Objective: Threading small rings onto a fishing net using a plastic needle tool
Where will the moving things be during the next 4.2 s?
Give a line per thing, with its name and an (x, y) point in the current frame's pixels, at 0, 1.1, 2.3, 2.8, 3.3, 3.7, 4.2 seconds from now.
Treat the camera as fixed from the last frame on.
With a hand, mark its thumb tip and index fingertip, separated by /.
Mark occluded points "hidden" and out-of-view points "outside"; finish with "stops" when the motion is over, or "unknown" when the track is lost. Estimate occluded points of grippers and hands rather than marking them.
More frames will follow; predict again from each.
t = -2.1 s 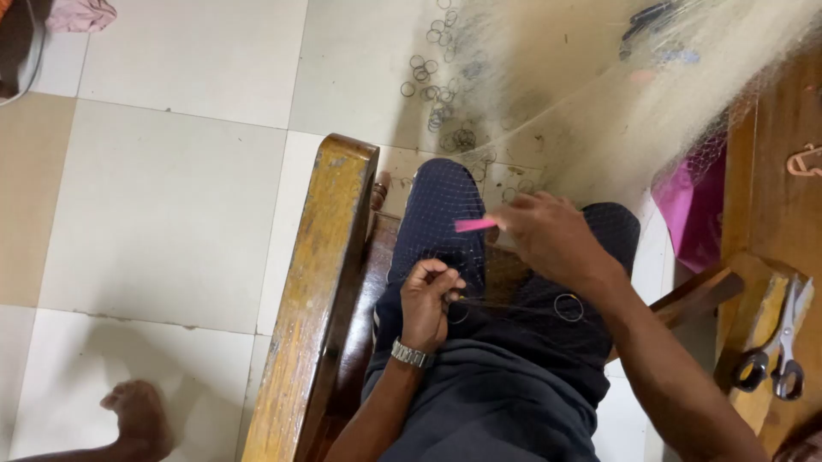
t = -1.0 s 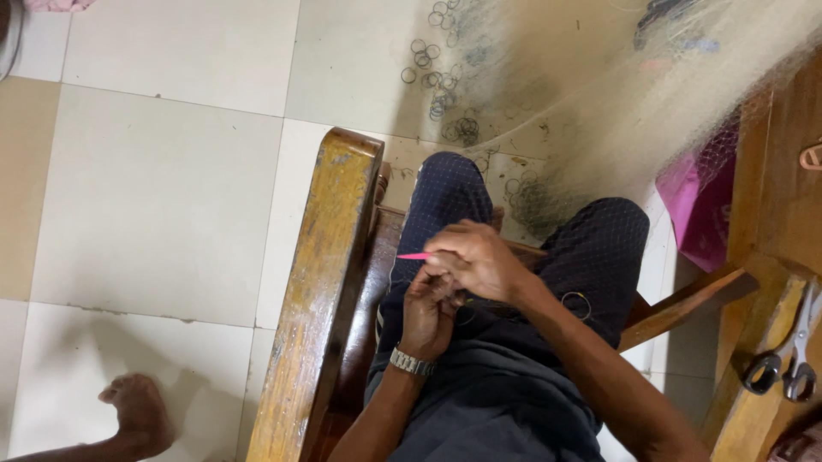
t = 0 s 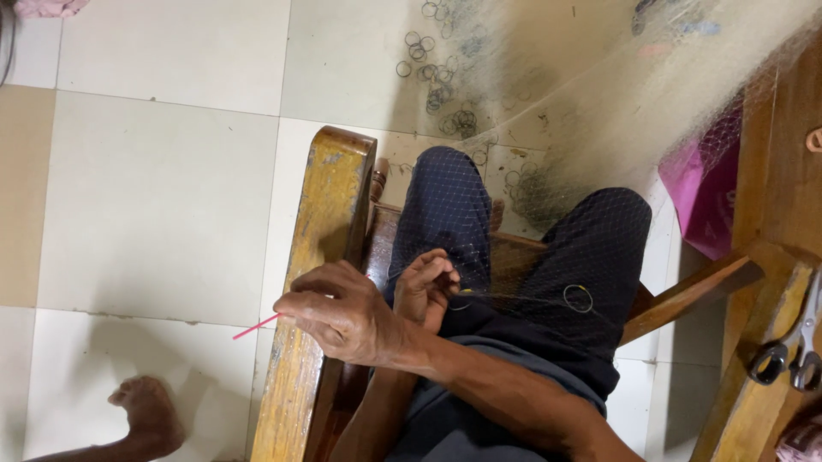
pink plastic netting needle: (274, 318) (481, 207) (442, 248) (416, 224) (431, 231) (489, 225) (493, 221)
left hand: (442, 261)/(440, 254) (442, 262)/(441, 261) (452, 265)/(452, 261) stops
right hand: (288, 315)/(274, 309) (489, 218)/(472, 205) (445, 249)/(444, 244) (415, 226)/(409, 226) (453, 221)/(435, 224) (494, 221)/(478, 222) (494, 221)/(484, 218)

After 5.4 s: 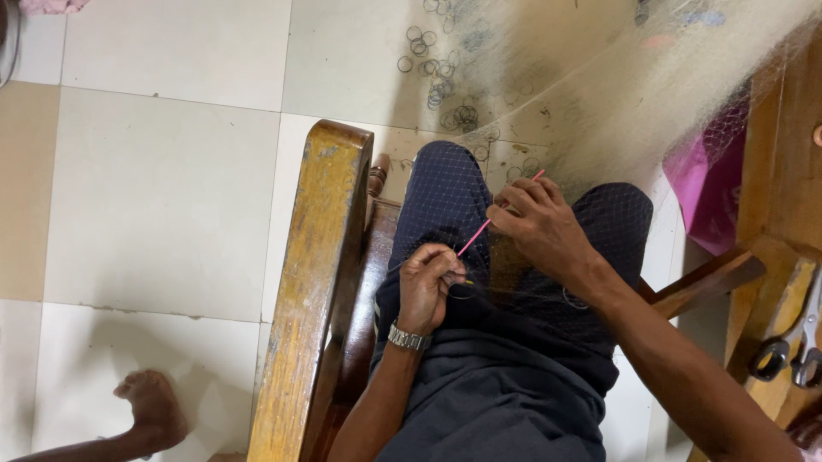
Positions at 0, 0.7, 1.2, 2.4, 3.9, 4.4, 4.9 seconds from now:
pink plastic netting needle: (497, 214) (462, 277) (301, 393) (483, 235) (417, 237) (488, 222) (481, 237)
left hand: (453, 255)/(452, 255) (453, 258)/(452, 255) (439, 263)/(438, 268) (447, 262)/(448, 267) (457, 259)/(456, 251) (454, 256)/(453, 259) (453, 254)/(454, 258)
right hand: (498, 216)/(487, 211) (460, 273)/(450, 271) (307, 363)/(298, 370) (494, 230)/(492, 227) (421, 235)/(410, 235) (488, 216)/(483, 228) (479, 236)/(470, 239)

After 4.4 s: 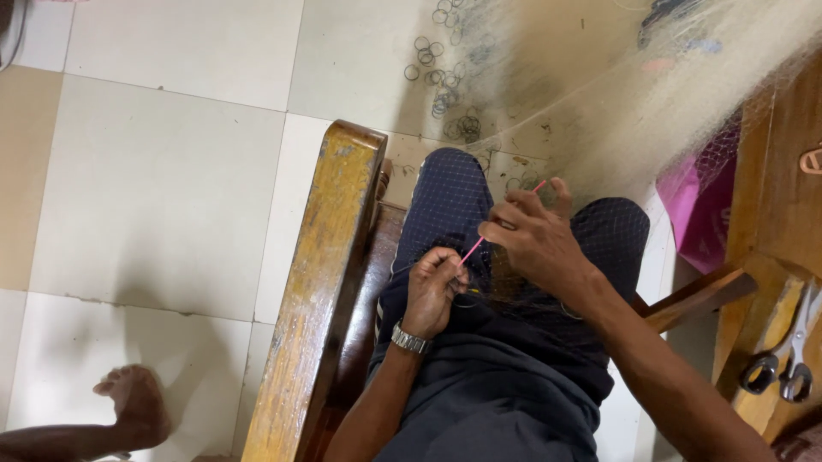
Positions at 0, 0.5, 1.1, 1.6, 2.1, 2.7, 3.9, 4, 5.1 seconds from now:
pink plastic netting needle: (497, 227) (490, 241) (356, 394) (327, 366) (355, 359) (475, 231) (439, 270) (442, 272) (314, 364)
fine white fishing net: (611, 115) (611, 116) (615, 118) (608, 118) (606, 116) (587, 110) (578, 109) stops
left hand: (459, 260)/(458, 262) (459, 258)/(459, 262) (453, 260)/(452, 267) (440, 266)/(448, 262) (428, 265)/(432, 266) (427, 266)/(431, 269) (427, 268)/(432, 270) (426, 269)/(431, 269) (446, 277)/(431, 273)
right hand: (497, 221)/(492, 232) (488, 240)/(479, 243) (373, 366)/(353, 383) (333, 344)/(317, 362) (378, 335)/(359, 342) (473, 224)/(466, 236) (434, 289)/(432, 287) (432, 297)/(429, 288) (328, 353)/(319, 359)

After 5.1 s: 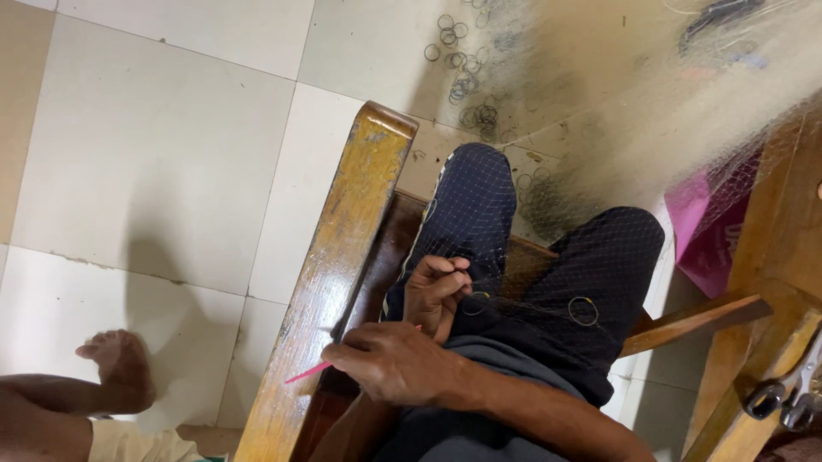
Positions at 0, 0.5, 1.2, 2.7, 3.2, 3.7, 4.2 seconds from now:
pink plastic netting needle: (330, 363) (327, 348) (350, 364) (358, 358) (499, 267) (498, 273) (460, 249)
fine white fishing net: (629, 118) (632, 118) (641, 121) (647, 122) stops
right hand: (345, 353)/(336, 358) (341, 346)/(323, 342) (333, 377)/(328, 378) (345, 369)/(337, 372) (514, 271)/(500, 260) (511, 282)/(498, 269) (465, 256)/(465, 240)

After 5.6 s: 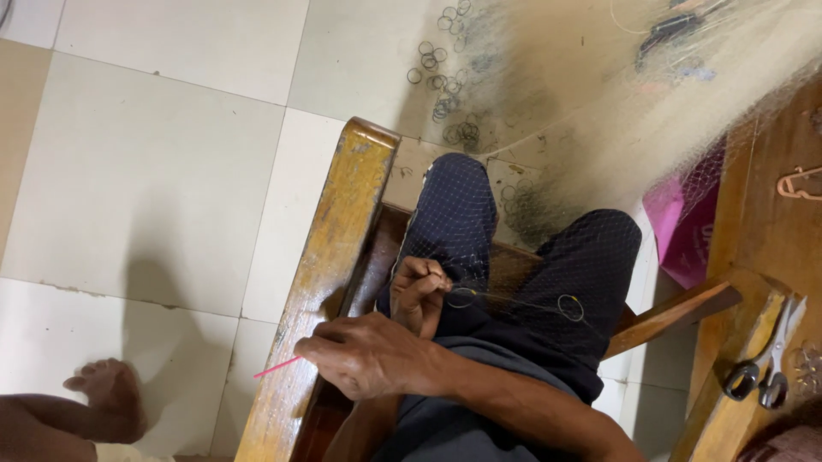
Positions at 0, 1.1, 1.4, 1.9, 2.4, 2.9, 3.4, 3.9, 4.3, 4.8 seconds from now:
pink plastic netting needle: (302, 357) (413, 375) (432, 376) (368, 362) (446, 245) (490, 212) (475, 218) (456, 265) (467, 331) (609, 276)
fine white fishing net: (610, 126) (607, 127) (620, 129) (618, 125) (601, 122) (598, 121) (594, 120) (598, 120) (603, 123) (614, 129)
left hand: (437, 279)/(424, 275) (448, 268)/(437, 271) (458, 267)/(447, 271) (462, 276)/(446, 264) (447, 267)/(440, 266) (454, 266)/(446, 263) (452, 266)/(444, 263) (449, 269)/(443, 259) (443, 261)/(447, 259) (443, 266)/(452, 262)
right hand: (319, 348)/(308, 355) (415, 378)/(405, 374) (434, 380)/(422, 371) (379, 358)/(375, 364) (440, 261)/(424, 263) (483, 221)/(473, 223) (469, 227)/(464, 232) (454, 276)/(443, 276) (470, 356)/(462, 351) (628, 294)/(626, 279)

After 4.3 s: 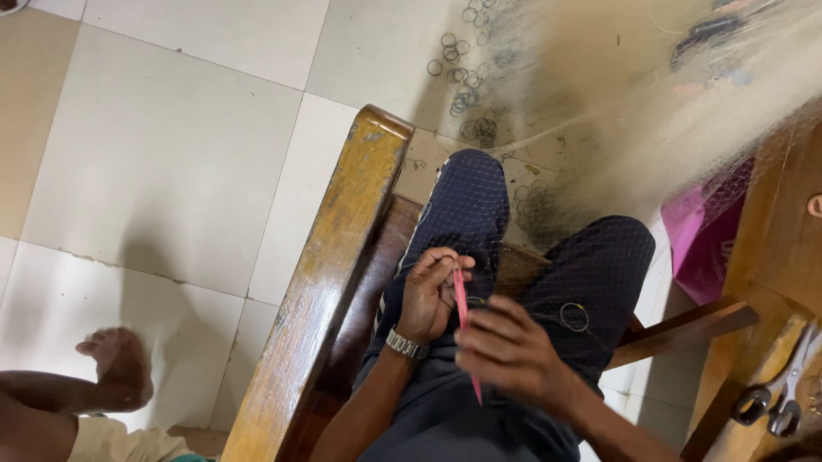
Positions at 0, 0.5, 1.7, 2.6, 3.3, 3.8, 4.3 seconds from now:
pink plastic netting needle: (467, 334) (620, 289) (557, 253) (519, 341) (746, 301) (777, 276) (812, 354)
fine white fishing net: (627, 128) (638, 136) (636, 133) (657, 142) (655, 140) (646, 134) (639, 135)
left hand: (449, 260)/(454, 258) (448, 265)/(458, 261) (455, 268)/(460, 262) (466, 265)/(463, 263) (466, 267)/(463, 263) (466, 267)/(459, 264) (467, 264)/(473, 263)
right hand: (469, 359)/(461, 354) (639, 309)/(638, 293) (551, 254)/(543, 244) (520, 351)/(514, 328) (751, 309)/(736, 288) (807, 292)/(791, 261) outside

